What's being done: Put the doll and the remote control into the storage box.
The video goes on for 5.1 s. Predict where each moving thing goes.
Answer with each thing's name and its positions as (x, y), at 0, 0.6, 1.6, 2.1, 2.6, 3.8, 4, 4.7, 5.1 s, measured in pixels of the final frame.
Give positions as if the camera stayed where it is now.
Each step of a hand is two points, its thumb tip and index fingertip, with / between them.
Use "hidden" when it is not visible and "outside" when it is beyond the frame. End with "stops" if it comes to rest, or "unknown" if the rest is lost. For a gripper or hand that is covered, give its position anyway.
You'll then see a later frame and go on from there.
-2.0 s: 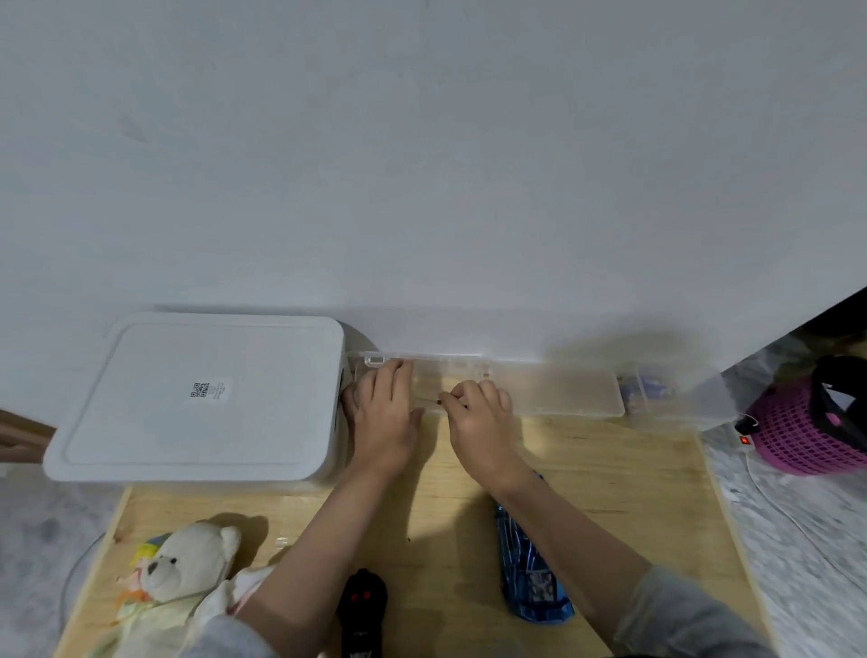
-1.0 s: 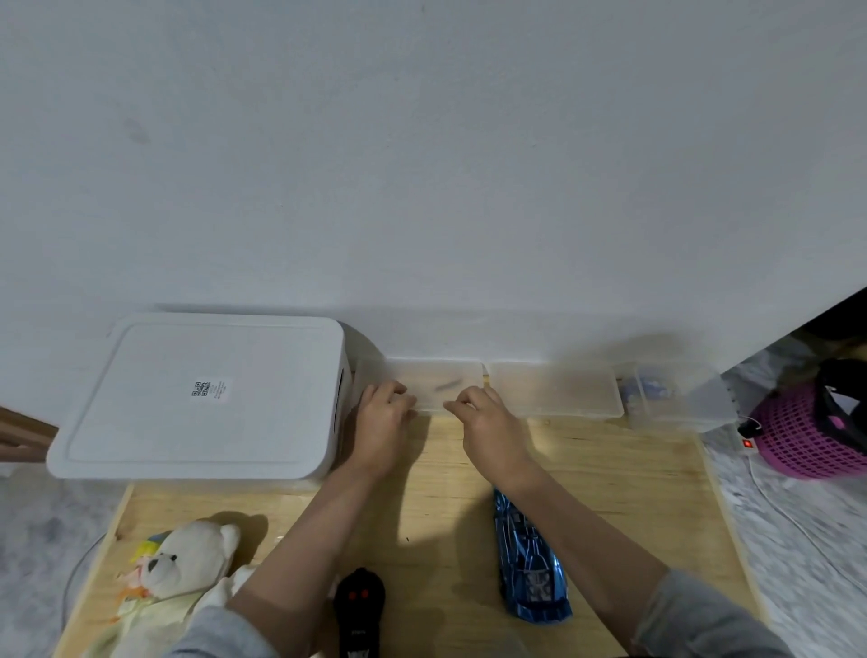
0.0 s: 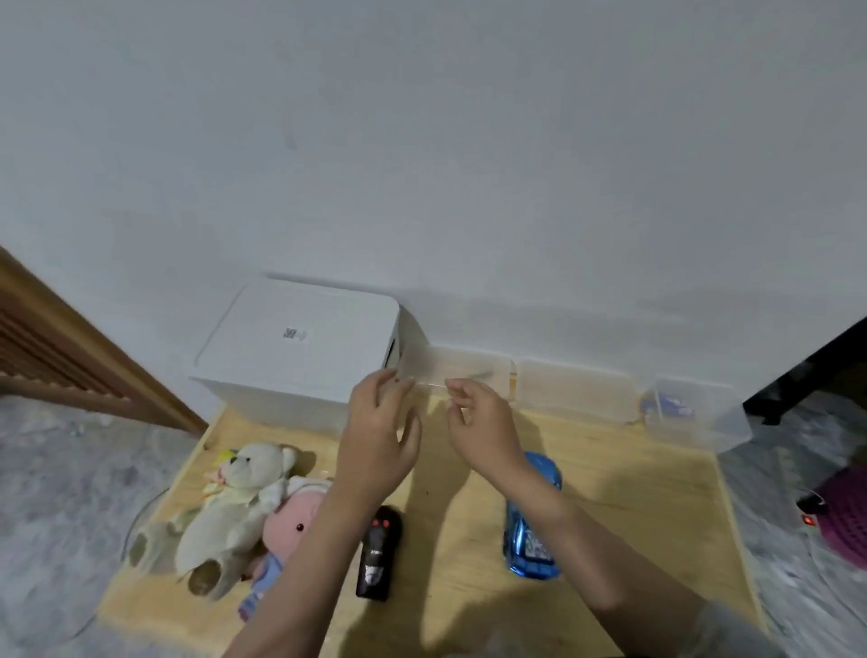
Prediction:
white storage box lid: (298, 336) (304, 338) (463, 403) (660, 620) (640, 624) (703, 638) stops
white teddy bear: (224, 516) (224, 516) (224, 516) (224, 516) (224, 516) (249, 516) (250, 516) (239, 335) (303, 354)
pink plush doll in blue dress: (287, 536) (287, 536) (287, 536) (287, 536) (287, 536) (315, 543) (320, 539) (334, 344) (357, 353)
left hand: (412, 409)/(410, 380) (264, 350)/(210, 324) (414, 430)/(342, 368) outside/(590, 632) outside (249, 512)/(262, 447) (247, 508)/(264, 453) (227, 334)/(232, 266) (301, 338)/(298, 311)
right hand: (449, 400)/(444, 378) (320, 343)/(382, 338) (494, 442)/(550, 420) outside outside (274, 529)/(310, 479) (280, 522)/(319, 476) (279, 313)/(320, 266) (321, 326)/(346, 296)

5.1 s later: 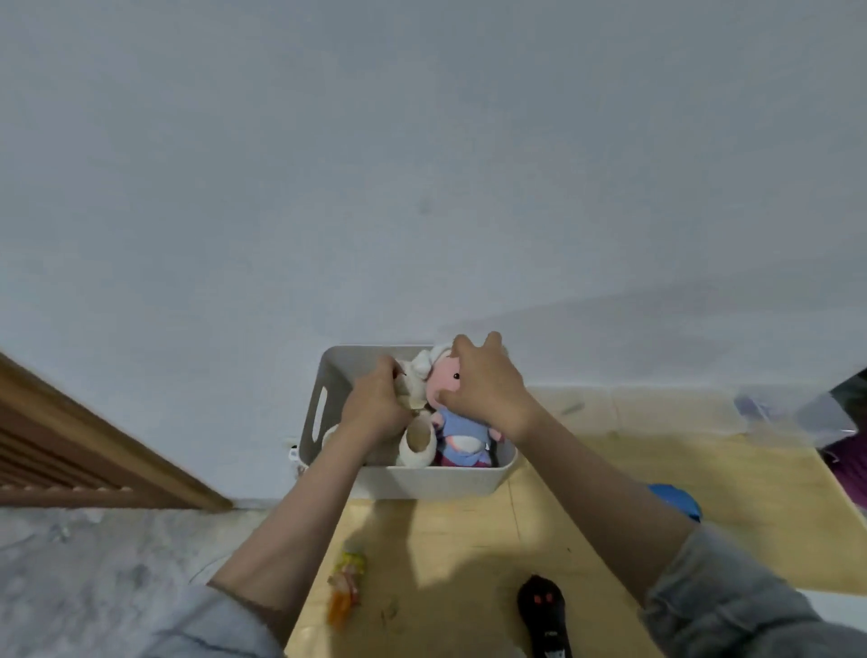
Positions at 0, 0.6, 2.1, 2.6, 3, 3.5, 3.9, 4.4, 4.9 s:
white storage box lid: (837, 608) (837, 608) (837, 608) (837, 608) (837, 608) (837, 608) (837, 608) (756, 627) (757, 614)
small yellow-haired doll: (345, 586) (345, 586) (355, 402) (360, 410) (363, 415) (367, 421) stops
black remote control: (545, 619) (545, 619) (426, 398) (443, 445) (449, 445) (457, 445) stops
left hand: (413, 408)/(399, 377) (416, 407)/(399, 382) (359, 395)/(353, 380) (374, 416)/(373, 409) (378, 418)/(372, 416) (460, 473)/(433, 415) (645, 598)/(606, 525) outside outside
right hand: (439, 393)/(456, 355) (439, 407)/(454, 388) (430, 418)/(420, 377) (444, 436)/(435, 423) unknown

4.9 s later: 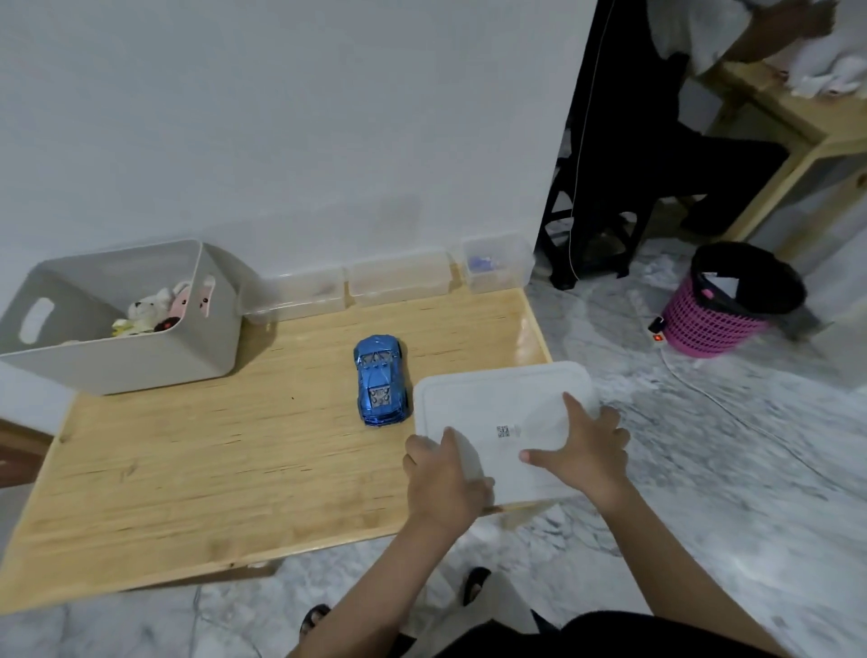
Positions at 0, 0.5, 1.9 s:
white storage box lid: (507, 431) (390, 335) (219, 319)
left hand: (491, 477)/(451, 431) (319, 361)/(280, 342) (70, 304)/(53, 291)
right hand: (518, 452)/(570, 392) (350, 343)/(402, 292) (110, 310)/(162, 281)

